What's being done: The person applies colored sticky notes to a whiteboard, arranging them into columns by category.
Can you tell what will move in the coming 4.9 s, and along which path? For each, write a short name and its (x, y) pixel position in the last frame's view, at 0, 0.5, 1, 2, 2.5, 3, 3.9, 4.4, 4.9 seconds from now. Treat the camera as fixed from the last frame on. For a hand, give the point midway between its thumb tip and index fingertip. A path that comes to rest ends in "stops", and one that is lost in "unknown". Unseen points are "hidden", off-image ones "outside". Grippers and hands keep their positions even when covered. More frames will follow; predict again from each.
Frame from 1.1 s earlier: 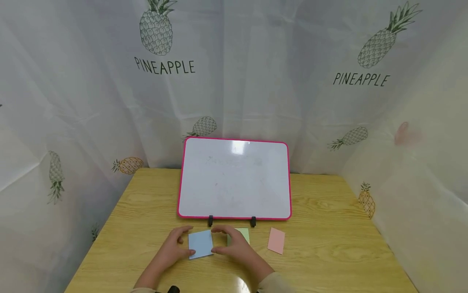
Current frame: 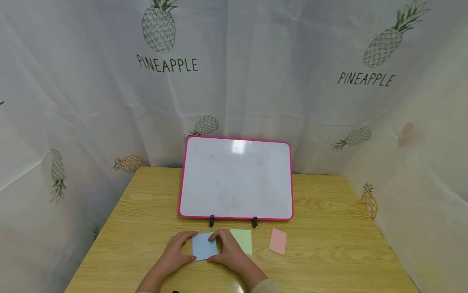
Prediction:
blue sticky note: (205, 247) (204, 245) (204, 243) (203, 239) (203, 234) (204, 231) (205, 226) (206, 224) (207, 220)
right hand: (208, 254) (208, 251) (211, 247) (210, 237) (211, 234) (211, 230) (212, 225) (214, 222) (215, 218)

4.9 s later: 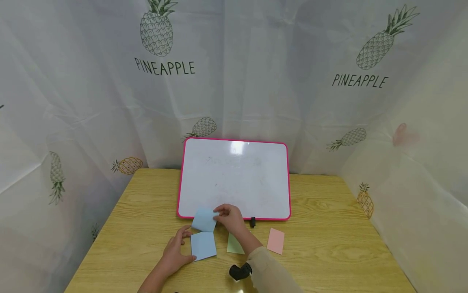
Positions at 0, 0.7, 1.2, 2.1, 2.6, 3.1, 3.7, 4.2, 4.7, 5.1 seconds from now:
blue sticky note: (205, 220) (206, 214) (206, 207) (204, 180) (202, 164) (199, 157) (200, 153) stops
left hand: (193, 246) (194, 246) (191, 214) (197, 186) (195, 170) (192, 160) (190, 155) stops
right hand: (213, 218) (213, 211) (213, 204) (209, 186) (207, 173) (204, 163) (204, 159) stops

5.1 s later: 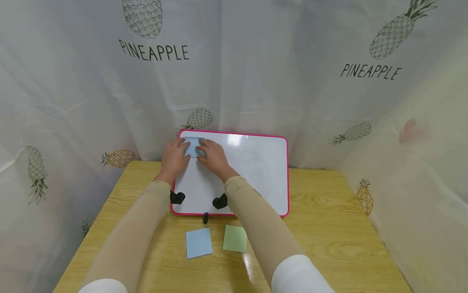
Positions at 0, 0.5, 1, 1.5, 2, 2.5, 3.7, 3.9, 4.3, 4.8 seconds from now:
left hand: (188, 149) (191, 148) (191, 150) (189, 154) (192, 164) (192, 176) (191, 226) (190, 235) (192, 245) (191, 246)
right hand: (196, 153) (195, 151) (199, 152) (200, 154) (201, 161) (204, 174) (205, 225) (205, 232) (200, 245) (198, 254)

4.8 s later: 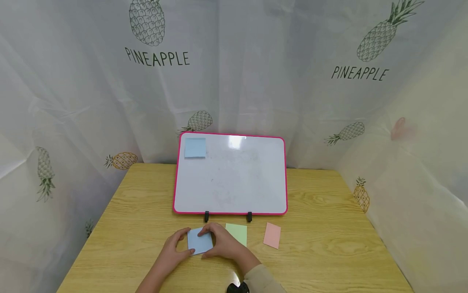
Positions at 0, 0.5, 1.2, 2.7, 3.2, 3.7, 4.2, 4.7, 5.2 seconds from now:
blue sticky note: (200, 241) (200, 241) (199, 237) (200, 232) (200, 229) (201, 227) (202, 225) (202, 223) (203, 221)
right hand: (199, 250) (200, 248) (203, 241) (203, 236) (205, 229) (207, 225) (208, 224) (210, 221) (212, 220)

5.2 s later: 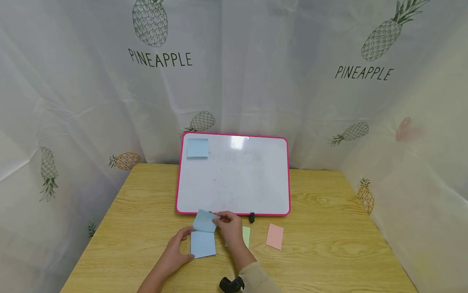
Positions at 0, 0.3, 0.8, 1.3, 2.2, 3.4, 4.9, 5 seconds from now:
blue sticky note: (205, 221) (206, 219) (207, 215) (207, 213) (200, 195) (197, 173) stops
left hand: (193, 246) (193, 247) (193, 247) (192, 230) (193, 198) (188, 171) (190, 172) (191, 173)
right hand: (214, 221) (216, 219) (216, 214) (215, 210) (209, 194) (201, 181) (199, 178) (199, 177)

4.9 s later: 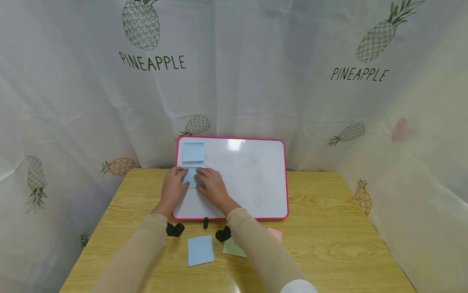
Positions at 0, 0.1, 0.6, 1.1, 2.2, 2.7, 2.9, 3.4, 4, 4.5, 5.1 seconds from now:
left hand: (186, 177) (187, 178) (189, 182) (188, 183) (192, 204) (193, 222) (193, 231) (194, 250) stops
right hand: (195, 183) (195, 182) (196, 182) (200, 182) (204, 203) (206, 226) (206, 234) (201, 253) (201, 260) (200, 258) (203, 250)

